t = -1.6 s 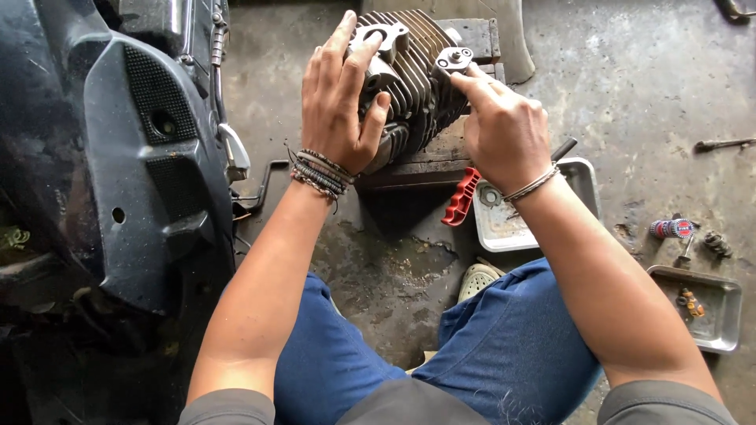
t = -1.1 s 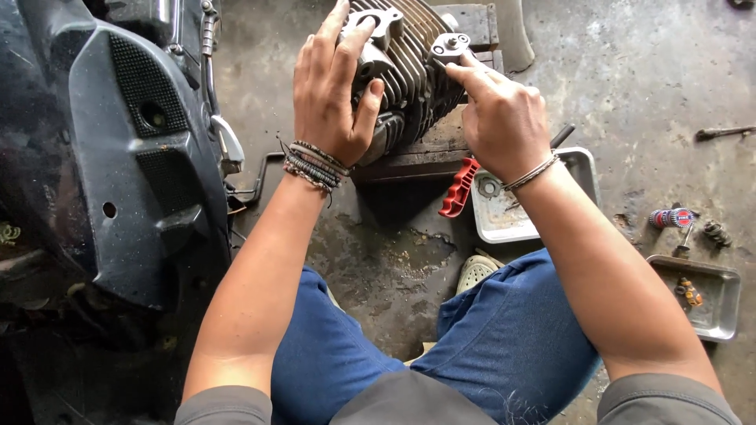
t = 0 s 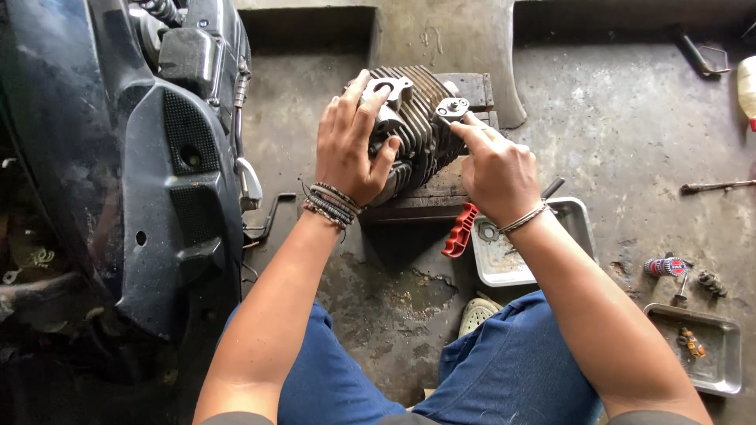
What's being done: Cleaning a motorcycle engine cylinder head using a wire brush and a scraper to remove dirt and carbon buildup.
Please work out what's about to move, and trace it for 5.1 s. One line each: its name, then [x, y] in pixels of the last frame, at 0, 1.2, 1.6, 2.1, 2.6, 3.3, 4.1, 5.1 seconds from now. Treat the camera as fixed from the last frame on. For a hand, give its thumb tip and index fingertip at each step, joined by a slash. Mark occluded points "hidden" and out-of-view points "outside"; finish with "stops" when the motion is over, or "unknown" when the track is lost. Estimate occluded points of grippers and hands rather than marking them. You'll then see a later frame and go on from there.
metal T-handle scraper tool: [501, 162] [495, 169] [492, 170] [500, 159] [496, 164] [492, 176] [498, 165] [484, 166]
left hand: [397, 138]/[386, 87] [399, 134]/[387, 89] [401, 134]/[389, 87] [398, 134]/[387, 87] [400, 137]/[388, 89] [407, 147]/[396, 98] [402, 144]/[395, 104] [398, 136]/[389, 95]
right hand: [478, 156]/[458, 125] [471, 150]/[457, 121] [472, 146]/[452, 122] [468, 146]/[451, 122] [465, 147]/[449, 124] [467, 154]/[446, 132] [472, 150]/[452, 121] [463, 143]/[445, 119]

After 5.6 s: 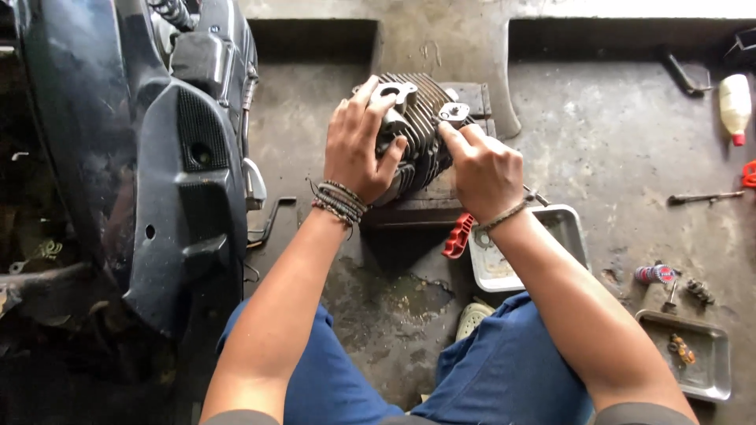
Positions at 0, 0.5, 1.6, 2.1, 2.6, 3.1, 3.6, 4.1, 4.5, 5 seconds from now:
metal T-handle scraper tool: [487, 159] [498, 146] [502, 142] [501, 143] [500, 138] [499, 139] [497, 146] [494, 141] [497, 139] [503, 137]
right hand: [466, 149]/[448, 123] [477, 142]/[449, 122] [480, 143]/[451, 124] [486, 139]/[458, 119] [487, 132]/[457, 114] [478, 136]/[452, 119] [478, 141]/[453, 122] [471, 138]/[448, 119] [473, 134]/[451, 117] [475, 131]/[454, 118]

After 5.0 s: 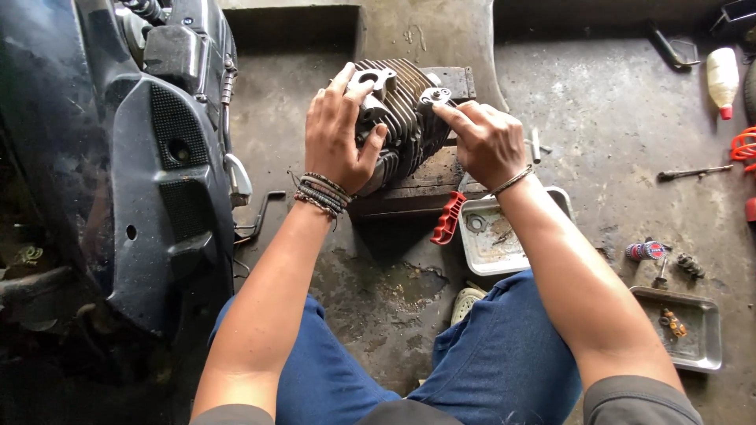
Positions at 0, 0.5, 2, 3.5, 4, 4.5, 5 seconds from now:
metal T-handle scraper tool: [484, 125] [479, 128] [450, 156] [448, 157] stops
right hand: [456, 121]/[433, 109] [456, 123]/[431, 108] [445, 147]/[426, 113] [439, 146]/[426, 116] stops

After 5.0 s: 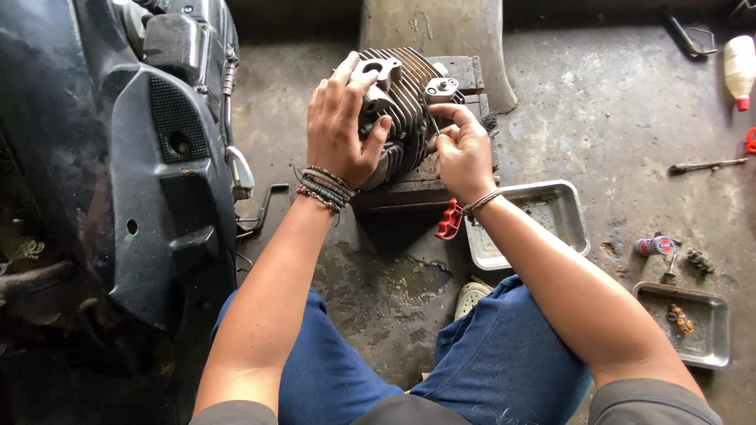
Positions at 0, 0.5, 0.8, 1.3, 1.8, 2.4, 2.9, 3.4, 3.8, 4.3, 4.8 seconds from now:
metal T-handle scraper tool: [450, 151] [456, 151] [454, 150] [456, 150] [461, 151] [483, 138] [484, 131] stops
right hand: [446, 140]/[434, 109] [448, 139]/[436, 109] [448, 140]/[436, 110] [449, 138]/[435, 108] [455, 136]/[436, 106] [472, 127]/[446, 106] stops

